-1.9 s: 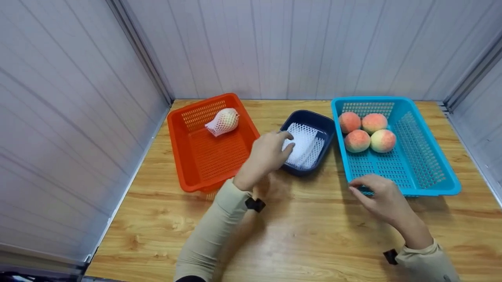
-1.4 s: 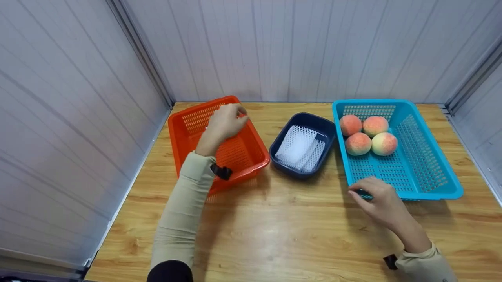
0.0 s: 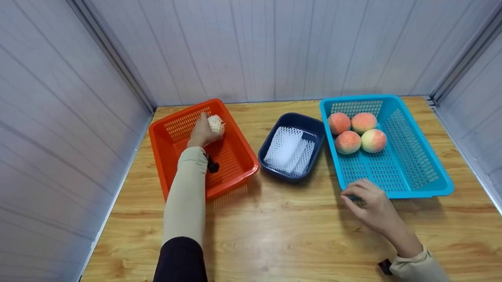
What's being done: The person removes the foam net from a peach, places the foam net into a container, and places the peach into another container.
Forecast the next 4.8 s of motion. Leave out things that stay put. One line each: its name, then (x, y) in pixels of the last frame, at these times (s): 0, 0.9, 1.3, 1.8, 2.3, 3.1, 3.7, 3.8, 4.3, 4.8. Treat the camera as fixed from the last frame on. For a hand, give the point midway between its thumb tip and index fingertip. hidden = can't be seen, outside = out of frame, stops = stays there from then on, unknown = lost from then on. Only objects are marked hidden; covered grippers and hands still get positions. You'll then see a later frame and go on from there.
pink and yellow peach: (214, 125) (212, 125) (219, 129) (242, 150) (267, 177) (289, 204) (297, 207) (297, 207) (300, 206) (306, 210)
white foam net: (215, 125) (213, 125) (221, 128) (244, 149) (268, 177) (292, 204) (299, 206) (299, 207) (300, 206) (298, 210)
left hand: (213, 124) (212, 123) (219, 127) (240, 148) (265, 174) (288, 202) (294, 205) (295, 205) (296, 203) (289, 202)

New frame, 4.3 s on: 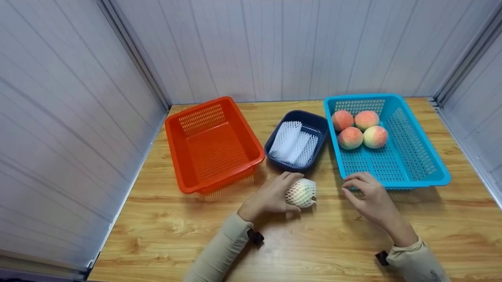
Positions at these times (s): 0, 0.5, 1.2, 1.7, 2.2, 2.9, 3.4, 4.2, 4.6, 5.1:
pink and yellow peach: (302, 193) (307, 196) (327, 203) (327, 203) (321, 202) (314, 201) (304, 199) (298, 195) (300, 196) (303, 196)
white foam net: (302, 193) (300, 195) (330, 203) (330, 203) (321, 191) (316, 202) (304, 199) (300, 195) stops
left hand: (299, 191) (291, 189) (280, 194) (304, 199) (346, 215) (314, 199) (300, 198) (297, 195) stops
right hand: (339, 188) (341, 188) (346, 197) (345, 202) (350, 203) (348, 203) (341, 203) (309, 197) (302, 201) (303, 200)

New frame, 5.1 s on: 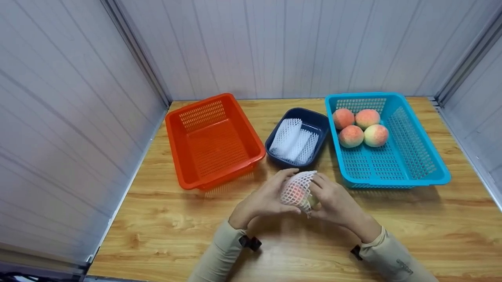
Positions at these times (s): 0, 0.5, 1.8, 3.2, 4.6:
pink and yellow peach: (303, 193) (314, 192) (354, 181) (385, 115) (353, 156)
white foam net: (298, 191) (297, 185) (300, 134) stops
left hand: (297, 189) (288, 185) (290, 129) (291, 144) (296, 150)
right hand: (303, 197) (310, 191) (349, 180) (377, 113) (349, 159)

